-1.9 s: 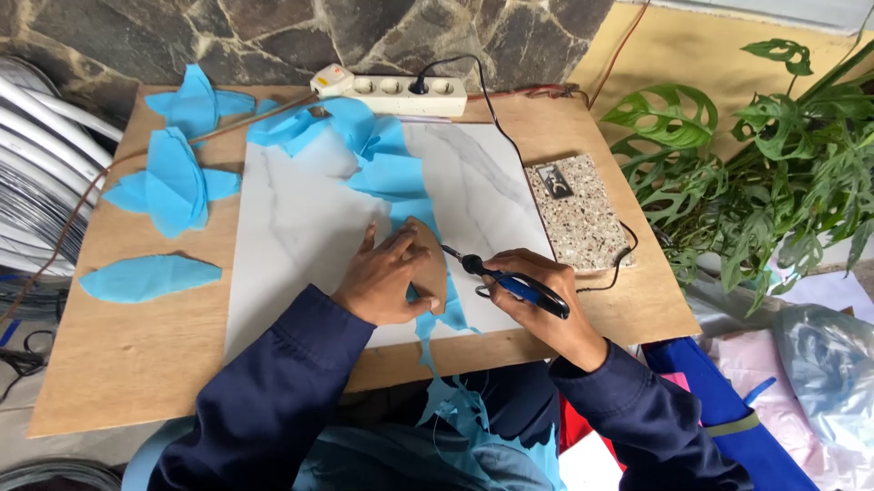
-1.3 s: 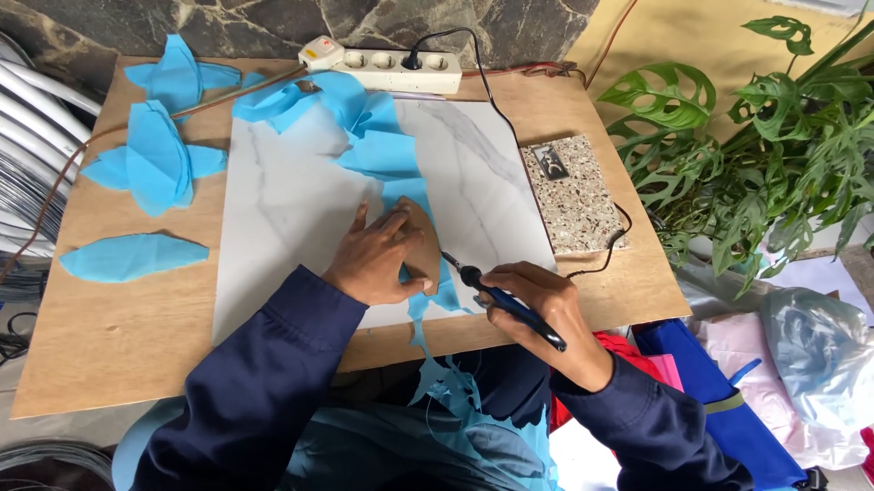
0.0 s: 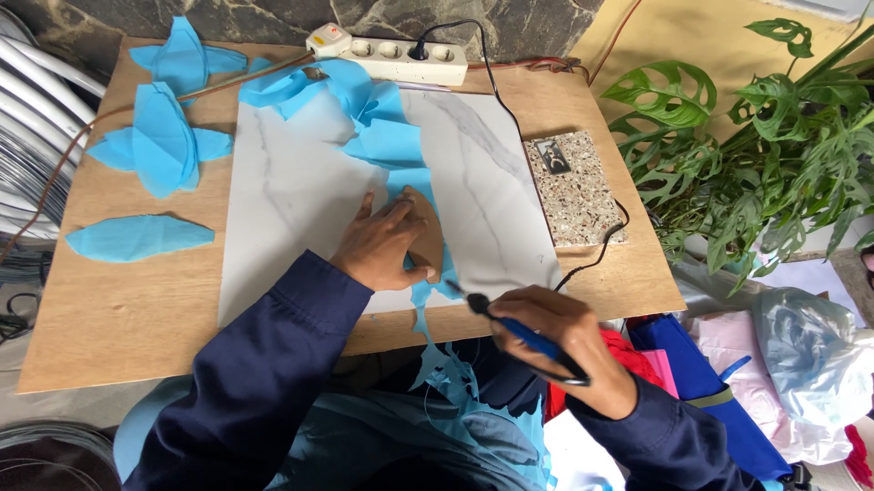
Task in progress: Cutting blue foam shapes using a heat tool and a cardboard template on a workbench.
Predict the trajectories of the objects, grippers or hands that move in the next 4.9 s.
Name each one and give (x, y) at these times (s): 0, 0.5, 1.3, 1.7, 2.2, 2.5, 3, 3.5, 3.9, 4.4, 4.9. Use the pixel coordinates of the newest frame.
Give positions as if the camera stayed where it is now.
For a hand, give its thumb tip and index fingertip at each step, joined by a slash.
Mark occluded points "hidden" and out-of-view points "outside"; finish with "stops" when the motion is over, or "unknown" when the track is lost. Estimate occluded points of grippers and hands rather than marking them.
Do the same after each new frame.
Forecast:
blue and black soldering iron: (513, 327) (551, 131) (427, 124) (417, 126) (410, 118) (410, 116) (418, 105) (425, 102) (430, 100) (432, 101) (476, 107)
left hand: (427, 269)/(424, 227) (430, 276)/(427, 230) (429, 250)/(427, 224) (430, 252)/(427, 222) (432, 249)/(431, 228) (430, 249)/(432, 230) (430, 251)/(431, 229) (428, 248)/(429, 226) (426, 251)/(429, 224) (427, 250)/(429, 225) (431, 245)/(424, 214)
right hand: (498, 327)/(493, 317) (541, 131)/(547, 108) (419, 126)/(418, 120) (407, 133)/(407, 130) (399, 122)/(401, 121) (402, 116)/(401, 110) (409, 108)/(409, 105) (416, 104)/(416, 103) (422, 104)/(422, 101) (422, 106)/(425, 103) (458, 108)/(467, 99)

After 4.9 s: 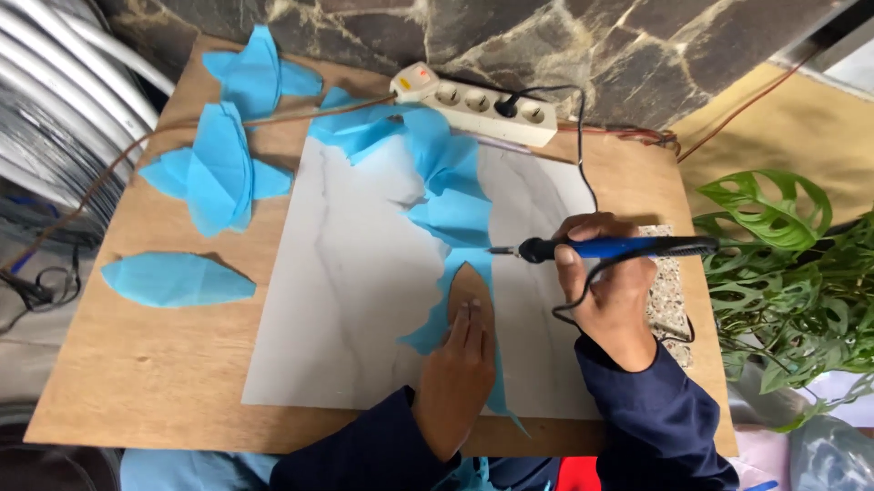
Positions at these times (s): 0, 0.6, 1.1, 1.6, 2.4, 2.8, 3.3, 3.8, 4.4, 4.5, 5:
blue and black soldering iron: (590, 248) (519, 261) (496, 270) (494, 282) (480, 291) (475, 307) (482, 326) (653, 413) outside outside outside
left hand: (484, 341)/(484, 308) (483, 348)/(485, 313) (492, 364)/(486, 317) (486, 357)/(483, 319) (477, 359)/(480, 330) (470, 357)/(474, 337) (475, 357)/(480, 330) (474, 361)/(476, 343) (473, 372)/(471, 315) (472, 370)/(469, 318) (438, 328)/(469, 292)
right hand: (567, 244)/(580, 232) (504, 268)/(514, 254) (479, 272)/(494, 261) (474, 284)/(495, 275) (463, 289)/(476, 286) (463, 308)/(471, 302) (465, 324)/(472, 316) (619, 393)/(648, 397) outside outside outside/(566, 480)

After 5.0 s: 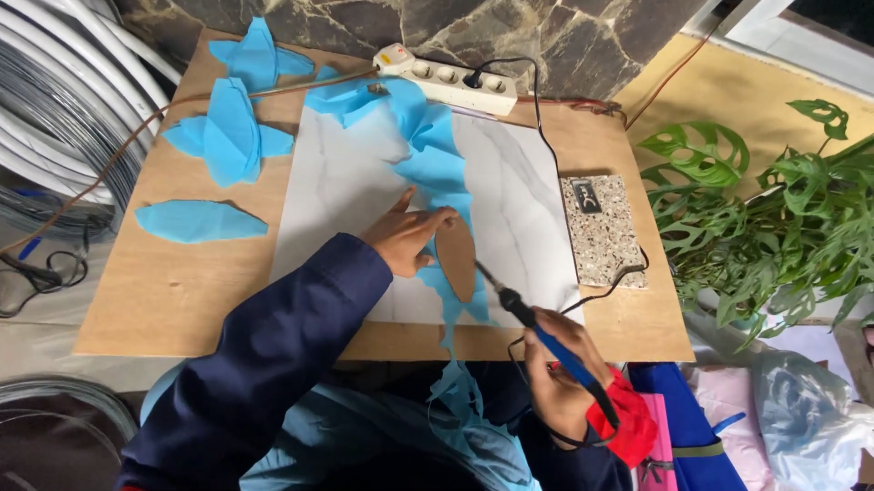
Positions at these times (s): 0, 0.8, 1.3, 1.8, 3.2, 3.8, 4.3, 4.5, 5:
blue and black soldering iron: (545, 338) (467, 299) (458, 296) (452, 295) (487, 331) (490, 330) (503, 335) stops
left hand: (428, 261)/(452, 224) (428, 267)/(454, 205) (427, 268)/(453, 206) (426, 264)/(454, 208) (424, 264)/(447, 246) (426, 274)/(444, 248) (427, 268)/(448, 241) (427, 265)/(452, 238) (429, 264)/(450, 248)
right hand: (532, 332)/(535, 320) (449, 289)/(465, 281) (443, 289)/(457, 281) (439, 283)/(448, 282) (469, 317)/(479, 314) (470, 317)/(481, 313) (486, 323)/(492, 317) stops

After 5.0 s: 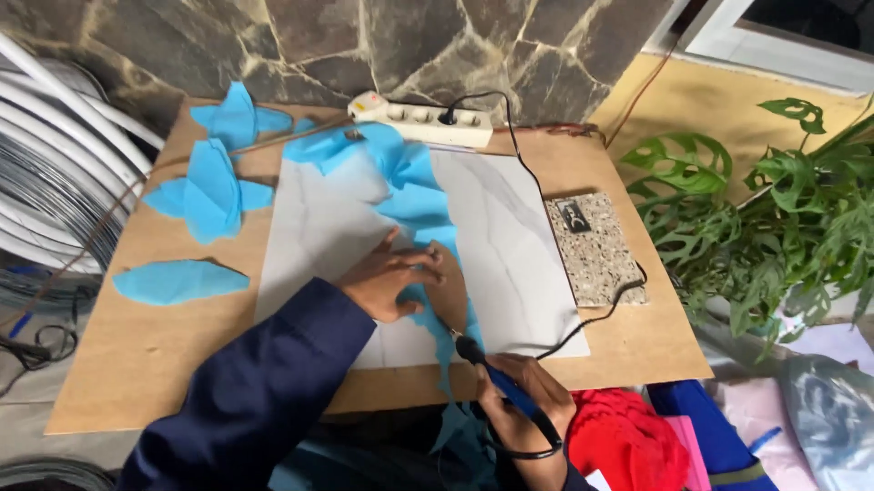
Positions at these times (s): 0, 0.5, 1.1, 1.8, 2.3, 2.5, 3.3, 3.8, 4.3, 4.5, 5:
blue and black soldering iron: (501, 382) (508, 389) (516, 395) (533, 408) (601, 402) (608, 364) (566, 337) (564, 344) (572, 347) (573, 347) (572, 367)
left hand: (422, 305)/(442, 285) (420, 313)/(443, 289) (436, 326)/(442, 285) (433, 330)/(441, 286) (428, 326)/(457, 289) (424, 324)/(453, 307) (455, 319)/(450, 313) (455, 320)/(451, 313) (454, 321)/(450, 314) (455, 322)/(452, 313) (457, 323)/(456, 310)
right hand: (485, 364)/(487, 360) (486, 372)/(492, 368) (492, 379)/(501, 375) (510, 394)/(520, 390) (582, 390)/(589, 384) (599, 362)/(602, 351) (551, 337)/(557, 331) (546, 344)/(555, 338) (553, 346)/(562, 340) (557, 346)/(564, 340) (549, 355)/(557, 353)

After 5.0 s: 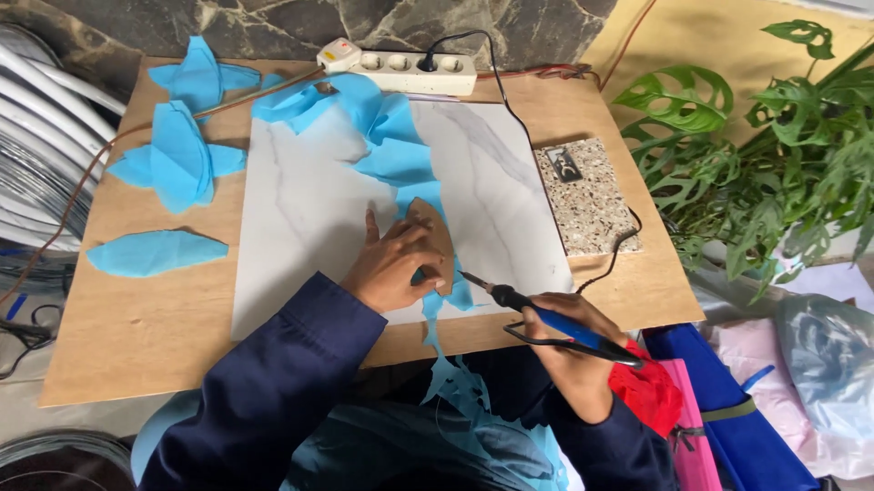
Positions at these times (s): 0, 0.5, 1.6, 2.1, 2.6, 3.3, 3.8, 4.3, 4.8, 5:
blue and black soldering iron: (549, 318) (524, 318) (515, 356) (540, 226) (503, 210) (508, 220) (516, 267) (514, 301) (510, 314) (511, 321)
left hand: (440, 282)/(439, 269) (440, 280)/(434, 270) (439, 282)/(435, 274) (440, 281)/(434, 246) stops
right hand: (526, 307)/(535, 305) (499, 310)/(511, 303) (488, 345)/(496, 337) (521, 224)/(527, 217) (486, 212)/(490, 199) (491, 220)/(493, 211) (498, 266)/(498, 260) (497, 305)/(497, 285) (491, 318)/(492, 297) (494, 325)/(493, 303)

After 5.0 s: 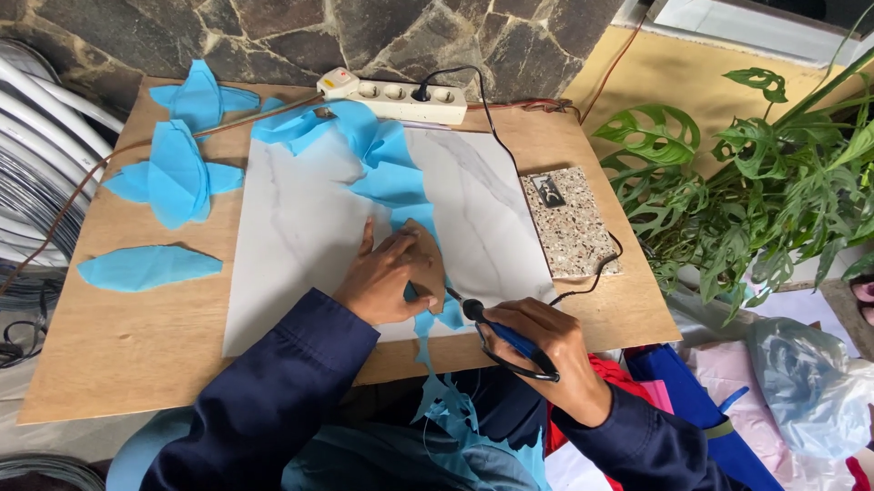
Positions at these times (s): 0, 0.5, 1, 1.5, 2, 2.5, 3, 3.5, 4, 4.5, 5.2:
blue and black soldering iron: (503, 331) (590, 226) (570, 220) (563, 216) stops
left hand: (431, 300)/(429, 266) (431, 296)/(429, 261) (433, 296)/(433, 261) (435, 296)/(432, 261) (437, 299)/(430, 265) (431, 298)/(427, 262) (433, 294)/(428, 263) (430, 293)/(427, 258) (431, 287)/(428, 262) (419, 286)/(414, 229) (410, 328)/(410, 307)
right hand: (487, 335)/(486, 313) (587, 237)/(584, 228) (576, 222)/(563, 211) (635, 244)/(622, 218) (424, 242)/(420, 217) (423, 224)/(413, 210) (403, 212)/(402, 211) (398, 214)/(399, 207) (380, 198)/(372, 178) (429, 279)/(417, 262) (435, 292)/(424, 276)

